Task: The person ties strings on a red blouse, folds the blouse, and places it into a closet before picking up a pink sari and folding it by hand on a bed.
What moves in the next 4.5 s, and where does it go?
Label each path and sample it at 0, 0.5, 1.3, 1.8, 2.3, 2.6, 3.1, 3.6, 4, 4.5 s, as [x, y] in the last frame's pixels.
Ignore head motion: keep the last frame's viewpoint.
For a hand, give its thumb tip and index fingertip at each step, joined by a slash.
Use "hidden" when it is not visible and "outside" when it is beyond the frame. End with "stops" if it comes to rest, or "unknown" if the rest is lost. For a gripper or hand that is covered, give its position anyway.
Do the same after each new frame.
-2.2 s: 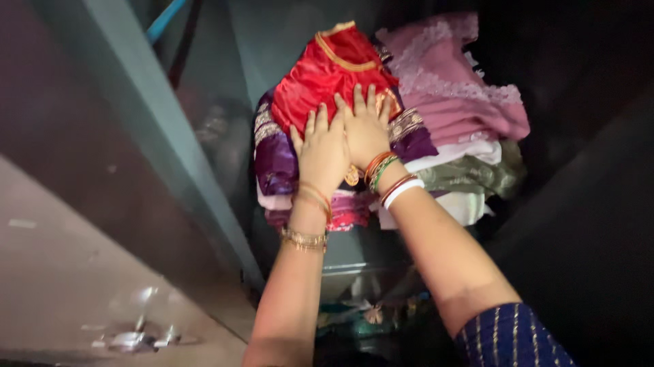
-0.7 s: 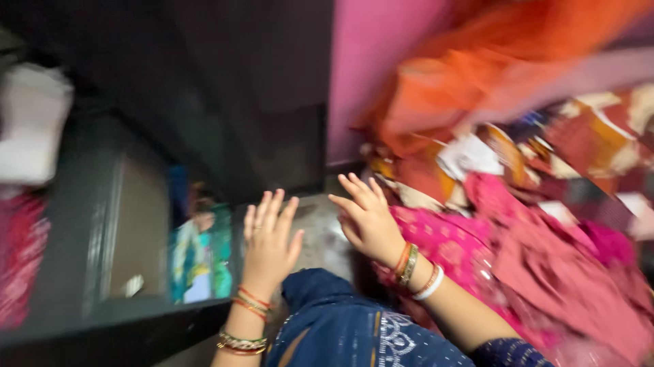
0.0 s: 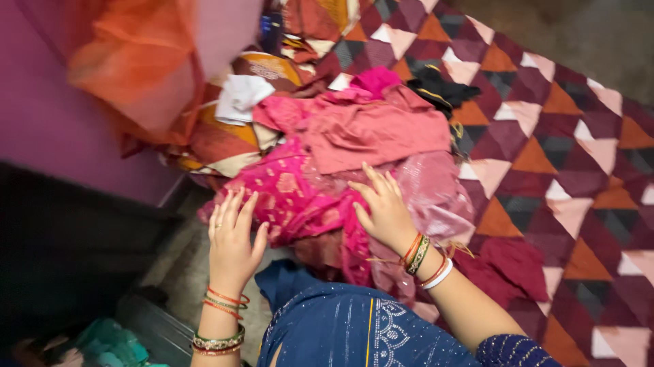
shimmery dusty pink sari: [424, 204] [424, 204] [450, 171] [503, 84] [518, 108] [508, 113] [431, 158] [493, 131] [519, 202] [543, 156]
wire clothes hanger: hidden hidden hidden hidden hidden hidden hidden [361, 102] [337, 113] [351, 122]
left hand: [265, 225]/[254, 195] [371, 200]/[366, 177] [468, 191]/[483, 188] [449, 126]/[443, 52] [399, 133]/[400, 124] [399, 91]/[413, 67] [434, 143]/[458, 101] [329, 86]/[314, 70] [309, 104]/[299, 88] [428, 201]/[441, 172]
right hand: [356, 205]/[353, 184] [460, 221]/[465, 199] [452, 219]/[482, 194] [568, 82]/[549, 67] outside outside/[636, 167] [445, 148]/[466, 114] [619, 144]/[605, 126] outside outside

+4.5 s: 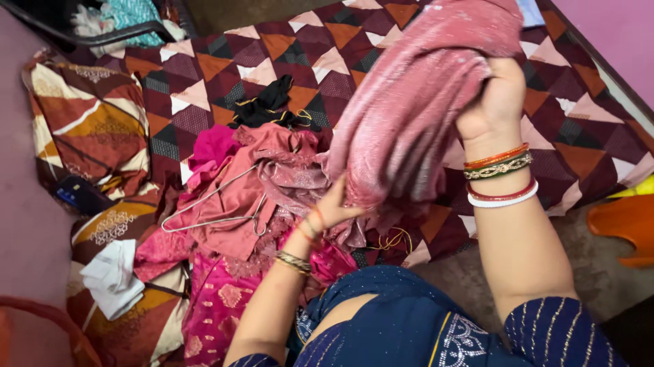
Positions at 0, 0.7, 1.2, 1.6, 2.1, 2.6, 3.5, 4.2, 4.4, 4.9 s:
shimmery dusty pink sari: [409, 112] [389, 168] [465, 173] [458, 238] [502, 286] [538, 314] [483, 357] outside outside outside
left hand: [361, 206]/[347, 173] [454, 154]/[438, 135] [274, 281]/[272, 277] outside [466, 331]/[469, 309] [525, 354]/[518, 346] outside unknown
right hand: [488, 45]/[473, 27] [472, 142]/[471, 118] outside [630, 107]/[622, 106] [553, 293]/[530, 281] [504, 361]/[484, 327] [474, 342]/[461, 335] outside outside outside

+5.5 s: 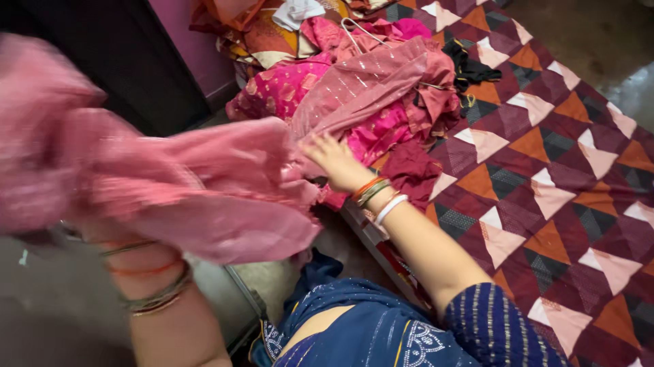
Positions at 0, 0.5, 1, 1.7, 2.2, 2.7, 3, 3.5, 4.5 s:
shimmery dusty pink sari: [194, 178] [162, 209] [160, 187] [161, 190] [192, 194] [175, 186] [146, 206] [133, 222] [207, 207]
left hand: [130, 162]/[139, 141] [1, 220]/outside [87, 193]/[69, 167] [137, 199]/[110, 173] [152, 182]/[122, 156] [118, 189]/[86, 168] [110, 195]/[74, 174] [76, 232]/[31, 219] [189, 196]/[158, 176]
right hand: [326, 170]/[299, 143] [307, 185]/[324, 164] [297, 152]/[291, 150] [322, 196]/[314, 184] [495, 97]/[483, 93] [419, 155]/[411, 145] [356, 157]/[347, 158] [337, 134]/[332, 142] [291, 166]/[283, 165]

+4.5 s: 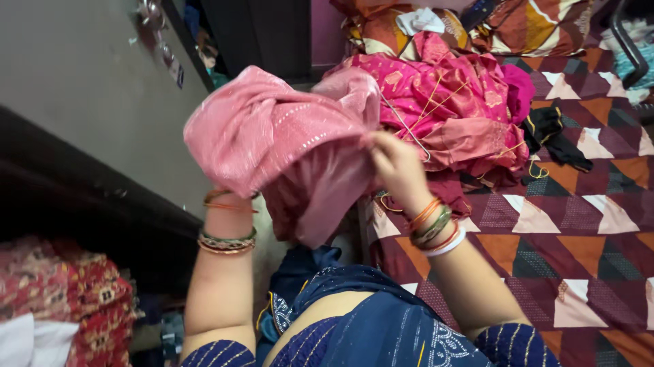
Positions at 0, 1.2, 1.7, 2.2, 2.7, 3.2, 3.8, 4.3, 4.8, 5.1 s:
shimmery dusty pink sari: [286, 143] [321, 203] [308, 170] [323, 149] [347, 129] [337, 198] [320, 168] [296, 160] [316, 195] [327, 219]
left hand: [282, 124]/[270, 93] [324, 160]/[327, 142] [292, 68]/[299, 74] [237, 37]/[227, 11] [206, 17]/outside [361, 156]/[358, 118] [338, 60]/[338, 51] [226, 43]/[221, 46] [246, 137]/[247, 129] [340, 185]/[335, 157]
right hand: [370, 146]/[362, 142] [357, 128]/[368, 143] [330, 200]/[331, 187] [462, 120]/[460, 119] [518, 95]/[515, 85] [365, 143]/[364, 131] [331, 198]/[329, 187] [380, 168]/[378, 166] [397, 149]/[395, 144] [345, 178]/[347, 171]

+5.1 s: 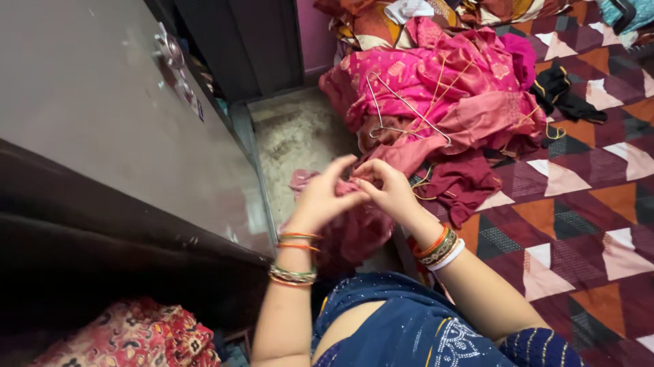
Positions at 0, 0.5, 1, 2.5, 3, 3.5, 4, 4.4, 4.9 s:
shimmery dusty pink sari: [349, 224] [352, 214] [369, 193] [368, 205] [328, 182] [312, 181] [367, 195] [356, 217] [355, 224]
left hand: [357, 189]/[347, 163] [363, 161]/[354, 166] [381, 117]/[374, 126] [370, 151]/[362, 140] [291, 103]/[285, 105] [235, 106]/[231, 110] [328, 155]/[324, 143] [364, 177]/[367, 147] [367, 171]/[372, 133]
right hand: [360, 180]/[360, 173] [374, 198]/[371, 184] [368, 202]/[368, 180] [368, 145]/[372, 140] [382, 205]/[385, 195] [411, 184]/[411, 181] [430, 141]/[436, 114] [382, 175]/[380, 155] [375, 191]/[362, 157]

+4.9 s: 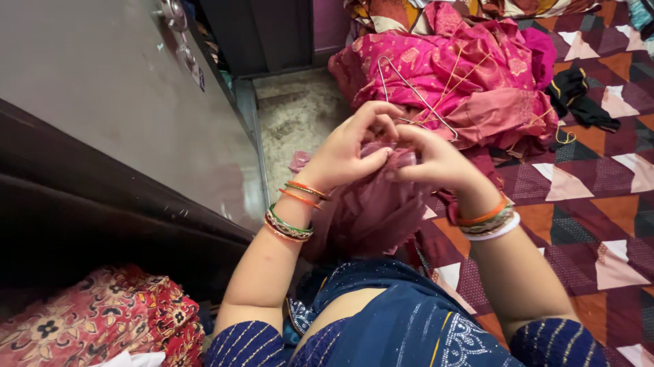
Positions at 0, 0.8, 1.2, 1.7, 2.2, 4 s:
shimmery dusty pink sari: [368, 209] [448, 168] [399, 200] [407, 185] [498, 157] [470, 152]
left hand: [386, 156]/[396, 116] [337, 180]/[335, 178] [422, 132]/[424, 127] [397, 167]/[398, 139] [348, 183]/[350, 177] [341, 158]/[337, 158]
right hand: [392, 177]/[381, 141] [583, 151]/[588, 111] [422, 167]/[427, 124] [461, 166]/[458, 133] [582, 129]/[594, 97] [548, 124]/[570, 81]

